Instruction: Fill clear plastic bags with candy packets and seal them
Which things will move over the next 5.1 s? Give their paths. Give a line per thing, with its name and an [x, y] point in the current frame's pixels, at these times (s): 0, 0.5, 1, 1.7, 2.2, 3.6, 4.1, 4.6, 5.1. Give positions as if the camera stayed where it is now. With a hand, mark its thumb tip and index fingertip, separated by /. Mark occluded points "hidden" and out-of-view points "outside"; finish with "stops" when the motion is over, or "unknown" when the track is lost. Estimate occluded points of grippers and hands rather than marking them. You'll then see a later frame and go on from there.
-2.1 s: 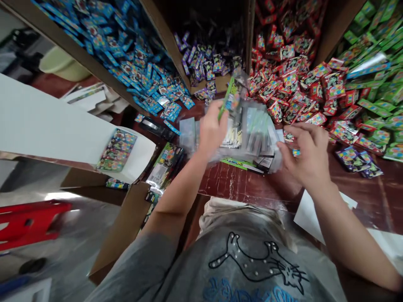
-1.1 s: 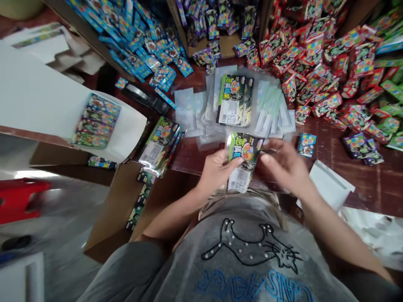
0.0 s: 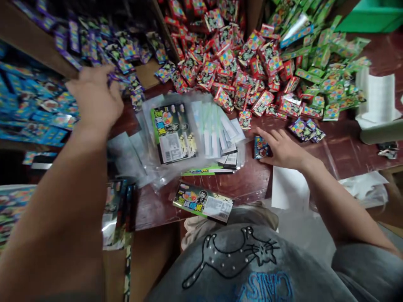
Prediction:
clear bag with green-black printed card: [203, 202] [203, 202] [203, 202] [203, 202] [203, 202] [205, 202] [199, 198] [195, 199] [193, 199]
blue candy packet: [262, 147] [255, 168] [259, 168] hidden hidden [254, 164] [254, 170] [220, 189] [217, 200]
purple candy packet: hidden [243, 186] [246, 179] hidden hidden [236, 183] [236, 177] [230, 190] [229, 201]
red candy packet: hidden [293, 108] [287, 104] [276, 178] [270, 170] stops
green candy packet: hidden hidden hidden hidden [344, 113] [286, 178] stops
left hand: [134, 82]/[124, 67] [248, 189]/[250, 189] [254, 190]/[259, 154] [268, 193]/[282, 156] [266, 181]/[271, 152] [207, 221]/[210, 195] [199, 217]/[201, 190] [196, 219]/[195, 191] [194, 216]/[192, 190]
right hand: [260, 159]/[255, 130] [252, 181]/[248, 169] [281, 113]/[293, 96] [313, 131]/[323, 110] [328, 120]/[360, 110] [234, 192]/[222, 171] [252, 183]/[247, 156] [220, 199]/[208, 178] [219, 212]/[212, 192]

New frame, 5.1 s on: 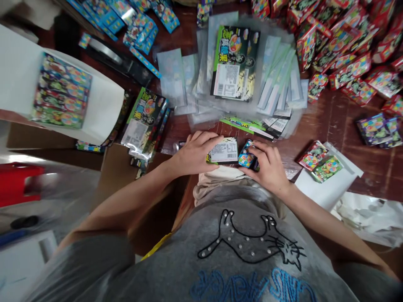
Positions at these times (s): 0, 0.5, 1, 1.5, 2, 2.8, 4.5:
clear bag with green-black printed card: [215, 151] [220, 155] [233, 152] [262, 154] [253, 148] [248, 157] [252, 160]
purple candy packet: [257, 163] [262, 160] [253, 153] hidden hidden hidden hidden
red candy packet: [313, 155] [313, 155] [313, 155] [313, 155] [310, 154] [284, 163] hidden
green candy packet: [327, 169] [327, 169] [327, 169] [325, 165] [322, 161] [299, 166] [289, 144]
left hand: [215, 163]/[223, 138] [216, 166]/[226, 143] [229, 165]/[240, 141] [260, 170]/[277, 142] [294, 166]/[326, 132] [252, 174]/[262, 146] [260, 171]/[260, 140]
right hand: [242, 168]/[246, 146] [252, 178]/[252, 142] [250, 168]/[254, 150] [312, 176]/[335, 149] [302, 170]/[321, 136] [287, 179]/[285, 146] [290, 146]/[296, 135]

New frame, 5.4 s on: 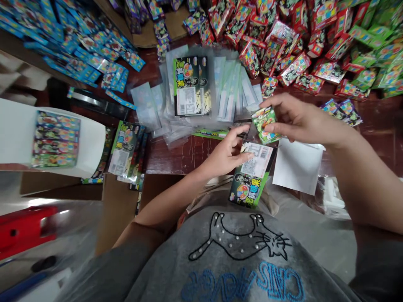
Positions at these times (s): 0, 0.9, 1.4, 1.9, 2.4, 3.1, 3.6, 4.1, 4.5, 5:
clear bag with green-black printed card: [251, 172] [238, 178] [244, 179] [248, 183] [251, 186] [265, 179] [264, 175] [249, 181] [236, 191] [234, 165]
left hand: [254, 157]/[251, 131] [240, 168]/[235, 153] [238, 159]/[238, 157] [245, 159]/[247, 154] [255, 163]/[251, 164] [275, 159]/[275, 161] [270, 155]/[272, 155] [249, 162]/[251, 157] [242, 168]/[234, 160] [216, 183]/[208, 166]
right hand: [266, 136]/[257, 115] [248, 165]/[245, 158] [256, 168]/[259, 155] [261, 169]/[258, 154] [262, 166]/[260, 164] [286, 138]/[285, 129] [311, 114]/[314, 115] [254, 161]/[256, 136] [248, 166]/[245, 139] [253, 161]/[277, 132]

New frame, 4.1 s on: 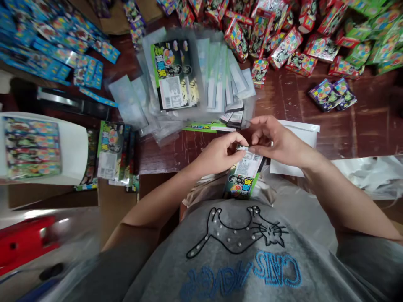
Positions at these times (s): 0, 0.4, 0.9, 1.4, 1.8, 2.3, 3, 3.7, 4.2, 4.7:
clear bag with green-black printed card: [244, 173] [233, 182] [228, 156] [232, 176] [229, 179] [225, 181] [224, 182] [225, 182] [88, 152] [100, 141]
white sticker sheet: [295, 148] [295, 148] [295, 148] [295, 148] [295, 148] [295, 148] [295, 148] [295, 148] [295, 148] [281, 126]
left hand: [244, 153]/[245, 148] [236, 160]/[227, 153] [211, 178]/[202, 161] [225, 172]/[212, 144] [223, 174]/[214, 153] [212, 160]/[211, 154] [218, 165]/[218, 161] [222, 164]/[223, 161] [92, 135]/[86, 117] [247, 155]/[252, 125]
right hand: [248, 152]/[249, 125] [242, 158]/[237, 129] [247, 151]/[270, 119] [245, 164]/[268, 120] [242, 167]/[251, 126] [235, 165]/[256, 120] [237, 161]/[251, 114] [232, 160]/[228, 157] unknown

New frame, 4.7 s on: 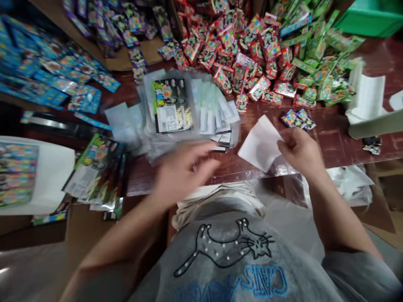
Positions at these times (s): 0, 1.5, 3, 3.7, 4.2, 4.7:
white sticker sheet: [261, 144] [274, 161] hidden hidden hidden [270, 151]
stack of filled candy bags: [101, 172] [101, 172] [99, 172] [55, 180] [18, 168] outside
left hand: [234, 170]/[236, 146] [268, 146]/[264, 143] [127, 204]/[99, 176] [39, 212]/[7, 207] outside [4, 180]/outside
right hand: [276, 143]/[276, 136] [282, 148]/[283, 145] unknown

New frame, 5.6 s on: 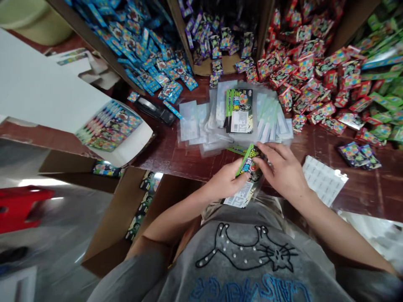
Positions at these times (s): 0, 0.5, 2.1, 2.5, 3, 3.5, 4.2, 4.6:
clear bag with green-black printed card: [246, 176] [232, 178] [234, 172] [234, 172] [234, 172] [234, 172] [234, 172] [238, 176]
blue candy packets: hidden hidden hidden [275, 163] [277, 160] [267, 154] [264, 156] [265, 159]
purple candy packet: [351, 154] [351, 154] [352, 151] [282, 185] [285, 179] [277, 165] [274, 161] [280, 166]
left hand: [250, 174]/[256, 164] [241, 184]/[241, 169] unknown
right hand: [256, 158]/[255, 143] [245, 176]/[253, 178] [347, 153]/[357, 140] [294, 185]/[284, 179] [280, 186]/[290, 163] [267, 174]/[288, 149] [262, 171]/[277, 143] [265, 171]/[274, 146]

